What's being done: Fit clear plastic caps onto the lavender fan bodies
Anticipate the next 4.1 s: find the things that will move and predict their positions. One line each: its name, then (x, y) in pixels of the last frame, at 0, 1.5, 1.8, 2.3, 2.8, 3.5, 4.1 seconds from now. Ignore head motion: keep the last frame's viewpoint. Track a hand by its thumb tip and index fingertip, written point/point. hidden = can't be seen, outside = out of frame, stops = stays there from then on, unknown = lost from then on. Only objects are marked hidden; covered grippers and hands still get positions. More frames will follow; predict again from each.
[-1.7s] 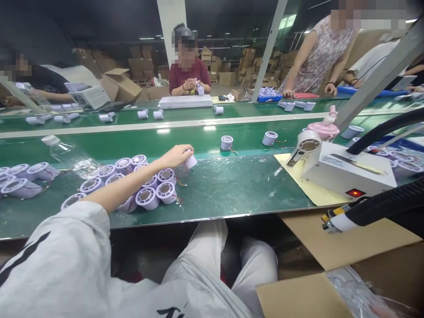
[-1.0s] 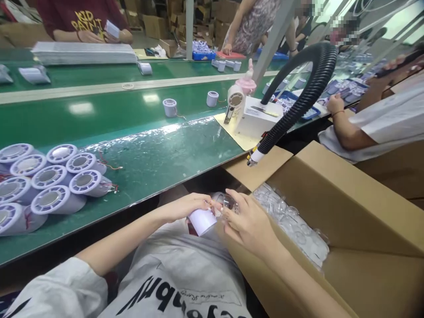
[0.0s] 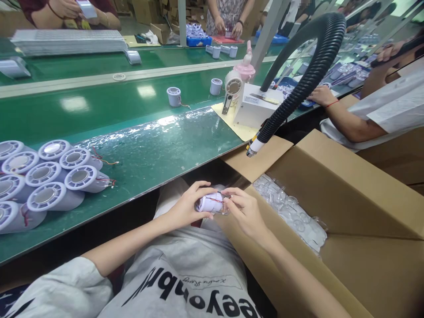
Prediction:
lavender fan body: (211, 203) (214, 215) (215, 216) (215, 218) (214, 215) (215, 226) (219, 218)
clear plastic cap: (225, 204) (229, 215) (229, 218) (231, 221) (228, 220) (227, 228) (232, 221)
left hand: (217, 220)/(218, 193) (211, 238)/(223, 198) (211, 239)/(223, 197) (210, 240)/(223, 199) (212, 231)/(220, 198) (208, 244)/(222, 203) (214, 236)/(219, 201)
right hand: (226, 198)/(223, 212) (227, 223)/(225, 204) (229, 212)/(223, 208) (229, 198)/(215, 219) (231, 228)/(222, 217) (222, 242)/(218, 208) (225, 236)/(227, 196)

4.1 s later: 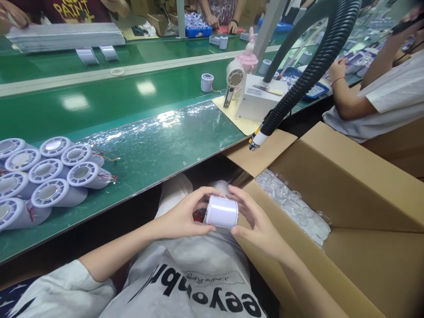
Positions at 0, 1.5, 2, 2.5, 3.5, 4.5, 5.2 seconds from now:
lavender fan body: (222, 212) (155, 80) stops
lavender fan body: (81, 156) (81, 156) (75, 159) (143, 156) (213, 193) (221, 204) (222, 205)
clear plastic cap: hidden hidden hidden hidden (227, 194) (236, 205) (237, 207)
left hand: (217, 230)/(222, 195) (83, 155)/(82, 147) (75, 167)/(93, 150) (130, 139)/(154, 153) (221, 208)/(223, 185) (216, 224)/(228, 187) (215, 226)/(229, 189)

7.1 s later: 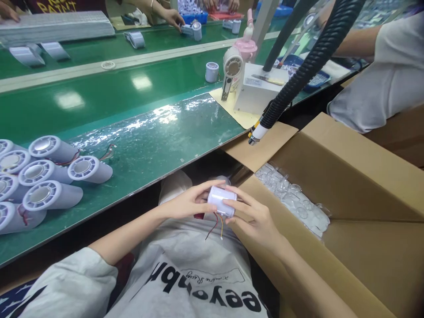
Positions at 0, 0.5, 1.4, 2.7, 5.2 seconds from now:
lavender fan body: (222, 201) (244, 154) (231, 157) (239, 183) hidden
clear plastic cap: (235, 205) (255, 155) (239, 166) (258, 187) hidden
left hand: (218, 212)/(227, 180) (248, 161)/(249, 141) (235, 152)/(233, 150) (233, 191)/(243, 164) unknown
right hand: (229, 215)/(223, 201) (247, 163)/(247, 154) (230, 167)/(239, 156) (249, 197)/(248, 172) (293, 191)/(294, 191)

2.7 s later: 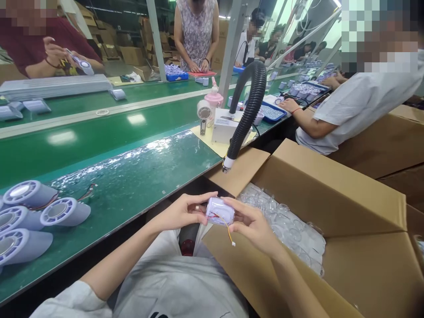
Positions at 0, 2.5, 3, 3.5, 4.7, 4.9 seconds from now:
lavender fan body: (220, 211) hidden (146, 145) stops
lavender fan body: (65, 213) hidden (37, 224) (148, 227) (195, 240) (196, 246)
clear plastic cap: hidden hidden hidden (215, 220) (210, 244) (211, 248)
right hand: (225, 225)/(222, 201) (279, 213)/(280, 213) unknown

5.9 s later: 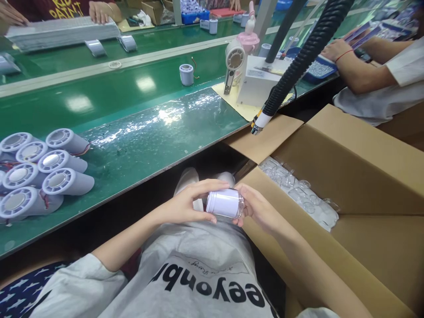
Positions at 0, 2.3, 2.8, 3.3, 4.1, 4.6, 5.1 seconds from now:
lavender fan body: (223, 203) (135, 81) (142, 83) stops
lavender fan body: (66, 141) hidden (62, 144) (162, 151) (212, 189) (218, 190) (219, 199)
clear plastic cap: hidden hidden hidden (256, 181) (228, 188) (232, 192) (235, 201)
left hand: (216, 226)/(231, 186) (136, 88)/(131, 81) (76, 152)/(79, 139) (157, 133)/(169, 147) (220, 198)/(219, 181) (219, 202)/(223, 176) (217, 217)/(227, 180)

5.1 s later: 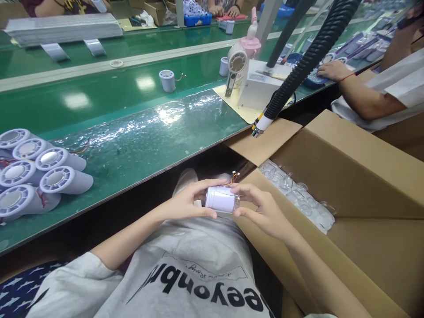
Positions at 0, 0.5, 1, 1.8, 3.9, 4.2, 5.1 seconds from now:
lavender fan body: (221, 200) (221, 202) (222, 204) (221, 200) (161, 84) stops
lavender fan body: (59, 160) (59, 160) (59, 160) (59, 160) (61, 163) (145, 157) (216, 188)
left hand: (218, 218)/(228, 182) (218, 223)/(229, 184) (216, 224)/(230, 185) (217, 214)/(225, 183) (84, 160)/(67, 156) (134, 138)/(159, 153) (218, 201)/(222, 175)
right hand: (232, 210)/(231, 194) (236, 200)/(231, 192) (236, 187)/(231, 198) (234, 221)/(234, 183) unknown

